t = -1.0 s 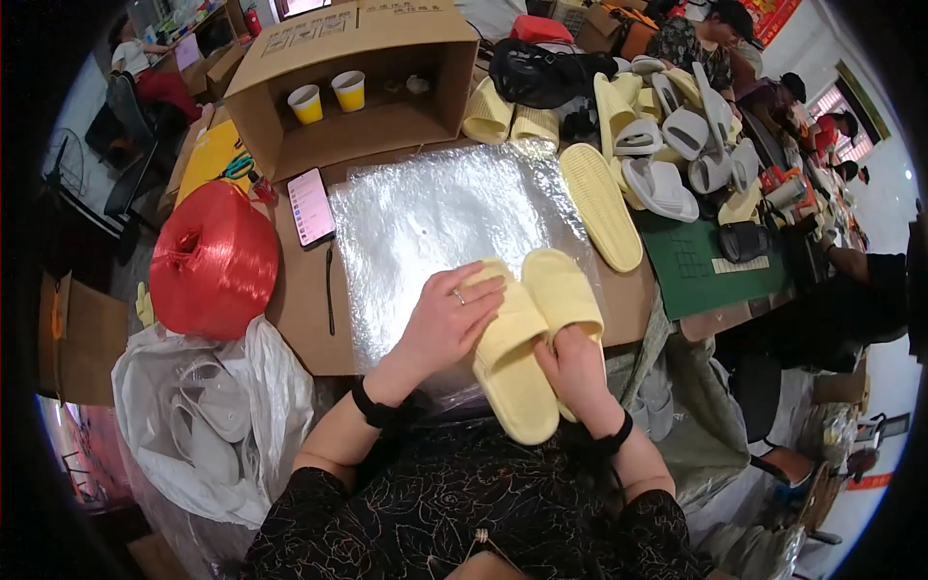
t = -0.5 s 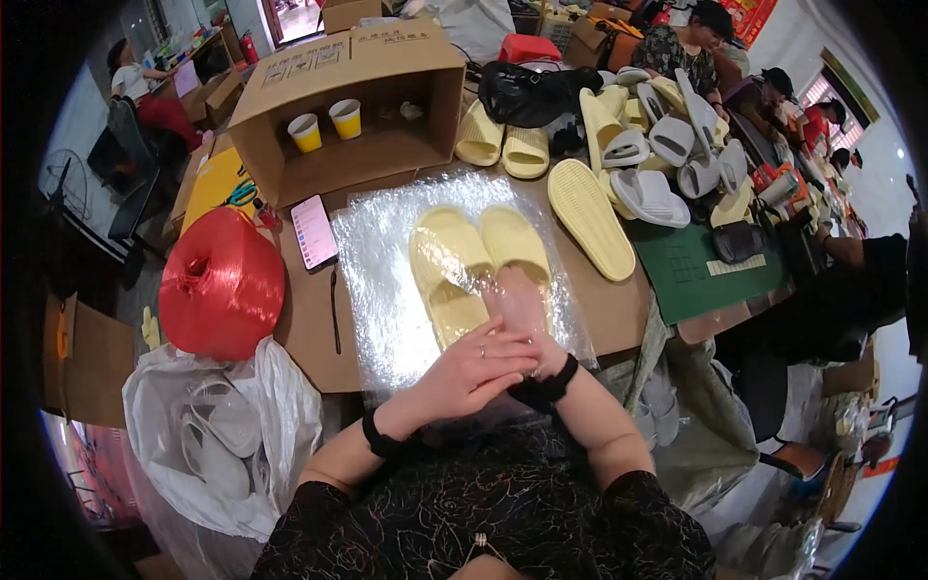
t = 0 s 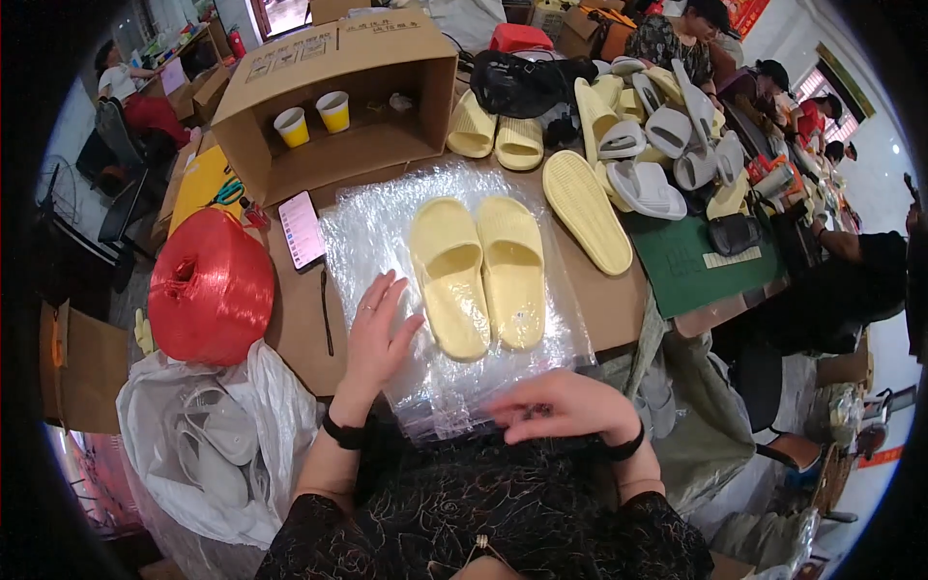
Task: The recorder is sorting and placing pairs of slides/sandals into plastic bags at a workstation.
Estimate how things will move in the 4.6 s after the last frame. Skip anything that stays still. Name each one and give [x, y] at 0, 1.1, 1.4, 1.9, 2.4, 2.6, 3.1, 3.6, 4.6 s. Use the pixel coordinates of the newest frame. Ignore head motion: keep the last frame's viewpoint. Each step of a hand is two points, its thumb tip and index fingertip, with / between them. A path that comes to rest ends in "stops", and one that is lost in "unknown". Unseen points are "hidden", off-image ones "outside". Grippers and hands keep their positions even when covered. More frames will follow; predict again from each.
pair of pale yellow slides: [480, 273] [619, 288] [671, 403] stops
clear plastic bag: [471, 302] [614, 312] [666, 408] stops
pale yellow slide: [586, 212] [586, 212] [586, 212] [586, 212] [596, 186] [677, 179] [597, 201] [550, 258] [563, 240]
pale yellow slide: hidden hidden hidden hidden hidden [620, 171] [620, 171] [620, 171] [519, 273]
left hand: [418, 322]/[406, 282] [410, 322]/[404, 290] [408, 324]/[400, 290] [415, 325]/[403, 292] [422, 327]/[406, 294] [422, 328]/[407, 295] [427, 326]/[410, 293] [428, 325]/[410, 292] [442, 346]/[414, 287]
right hand: [509, 422]/[500, 399] [628, 313]/[630, 307] [678, 404]/[672, 395] [668, 302]/[678, 295] [595, 242]/[612, 216] [670, 235]/[657, 210] [656, 244]/[584, 230] [588, 274]/[555, 272] [543, 267]/[556, 275]

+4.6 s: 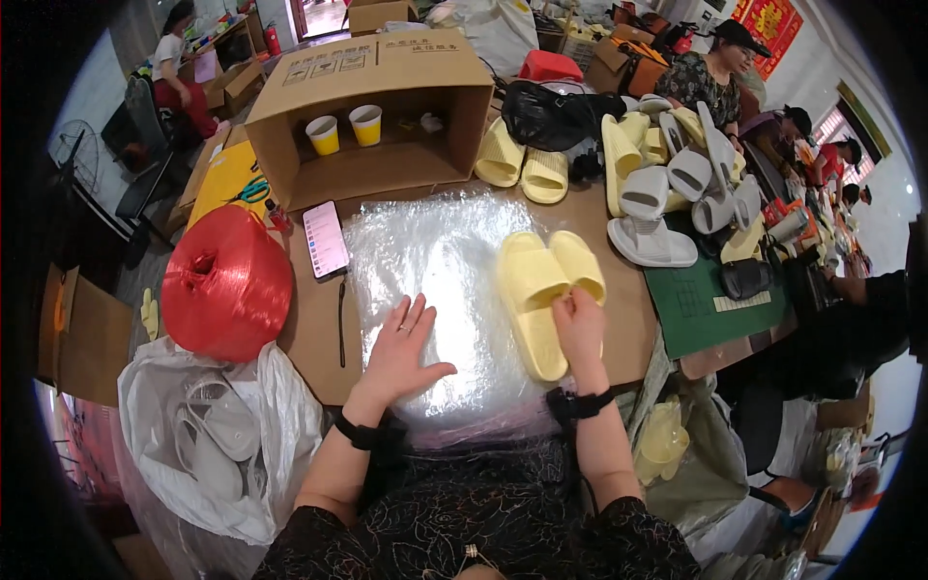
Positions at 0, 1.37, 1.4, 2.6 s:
pale yellow slide: [579, 275] [618, 331] [626, 332] [531, 380]
pale yellow slide: [532, 303] [600, 350] [608, 351] [498, 434]
left hand: [451, 368]/[430, 307] [471, 371]/[474, 345] [470, 369]/[473, 344] [462, 332]/[470, 320]
right hand: [556, 299]/[568, 308] [610, 348]/[611, 342] [618, 348]/[620, 339] [529, 423]/[539, 411]

